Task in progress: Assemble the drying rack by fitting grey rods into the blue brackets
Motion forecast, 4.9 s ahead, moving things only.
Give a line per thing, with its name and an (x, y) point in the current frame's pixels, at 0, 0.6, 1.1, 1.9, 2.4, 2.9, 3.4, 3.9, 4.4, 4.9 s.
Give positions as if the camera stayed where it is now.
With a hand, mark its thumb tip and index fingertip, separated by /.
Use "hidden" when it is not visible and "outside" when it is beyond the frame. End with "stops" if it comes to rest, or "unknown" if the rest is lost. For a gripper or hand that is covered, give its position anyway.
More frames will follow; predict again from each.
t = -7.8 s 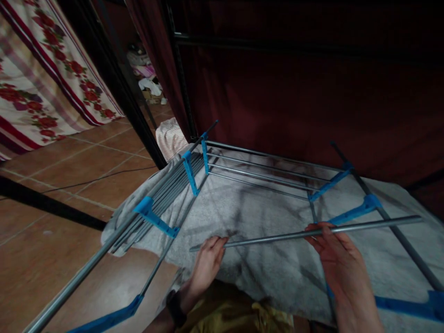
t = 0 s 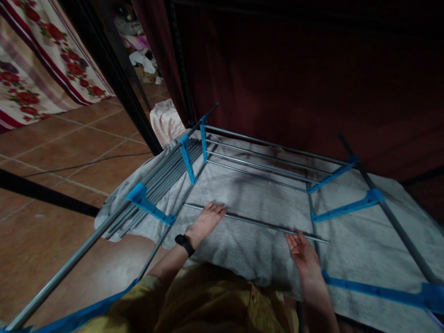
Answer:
grey metal rod: (252, 221) (245, 217) (253, 217) (233, 219) (255, 213) stops
left hand: (218, 215)/(225, 214) (210, 213)/(219, 209) (208, 210)/(213, 207) (211, 216)/(216, 214) (256, 182)/(259, 179) (262, 176)/(262, 176) (262, 176)/(262, 176) (263, 177)/(263, 177) (263, 176)/(263, 178) (254, 174)/(256, 170)
right hand: (296, 231)/(297, 233) (295, 235)/(295, 237) (308, 235)/(307, 238) (289, 247)/(280, 245) (306, 200)/(312, 194) stops

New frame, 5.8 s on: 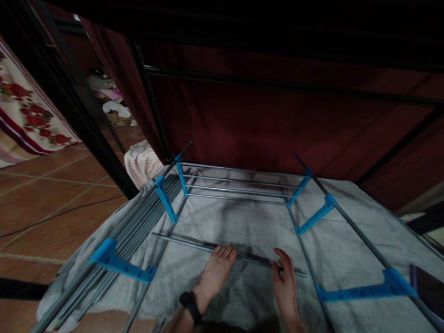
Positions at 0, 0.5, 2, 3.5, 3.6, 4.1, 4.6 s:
grey metal rod: (228, 253) (227, 252) (274, 235) (226, 224) (220, 219) (230, 223) (220, 243)
left hand: (230, 261)/(237, 259) (232, 255)/(237, 250) (220, 251)/(221, 248) (246, 235)/(245, 231) (246, 232)/(243, 228) (247, 232)/(239, 225) (246, 251)/(236, 242)
right hand: (276, 266)/(275, 252) (298, 256)/(294, 249) (319, 220)/(320, 219) (277, 260)/(269, 249) (285, 259)/(281, 252) (306, 261)/(309, 257) (305, 258)/(306, 259)

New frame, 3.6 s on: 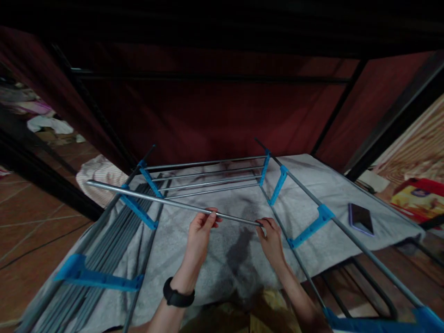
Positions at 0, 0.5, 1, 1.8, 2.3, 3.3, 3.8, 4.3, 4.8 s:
grey metal rod: (191, 208) (198, 210) (189, 229) (215, 230) (204, 236) (215, 230) (215, 231) (223, 233) (220, 243)
left hand: (216, 213)/(216, 212) (217, 212)/(212, 210) (219, 228)/(211, 225) (224, 237)/(226, 243) (207, 241)/(219, 230) (204, 240)/(214, 228) (206, 240)/(216, 228) (215, 242)/(226, 232) (219, 252)/(229, 241)
right hand: (259, 227)/(255, 223) (276, 224)/(279, 221) (275, 223)/(277, 223) (273, 220)/(277, 225) (266, 219)/(267, 218) (229, 207)/(227, 208) (249, 231)/(250, 236) unknown

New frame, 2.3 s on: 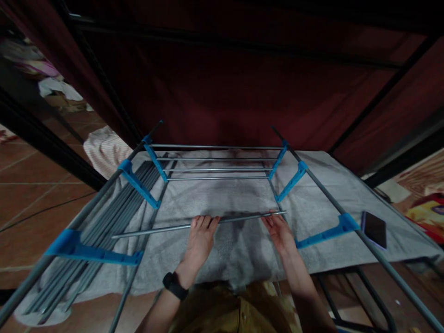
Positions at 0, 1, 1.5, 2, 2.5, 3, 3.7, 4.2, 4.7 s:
grey metal rod: (205, 223) (217, 219) (216, 220) (224, 223) (221, 232) (227, 234) (226, 231) (228, 228) (208, 228)
left hand: (208, 229)/(221, 220) (204, 227)/(216, 216) (206, 227)/(218, 218) (215, 231)/(228, 223) (219, 242)/(230, 232) (215, 240)/(226, 233) (185, 242)/(190, 237) (167, 239)/(168, 236) unknown
right hand: (272, 216)/(273, 215) (233, 196)/(231, 198) (251, 225)/(252, 230) unknown

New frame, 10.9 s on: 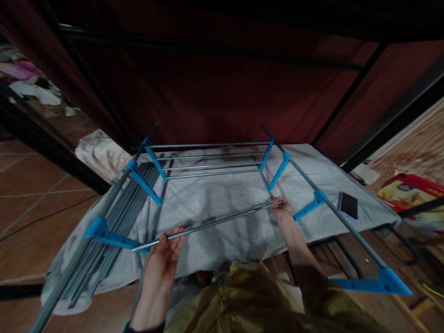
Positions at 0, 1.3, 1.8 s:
grey metal rod: (214, 223) (212, 213) (201, 210)
left hand: (168, 236)/(170, 235) (179, 212)/(176, 213) (187, 205)/(184, 206)
right hand: (280, 201)/(283, 199) (277, 211)/(279, 206) (269, 216)/(270, 212)

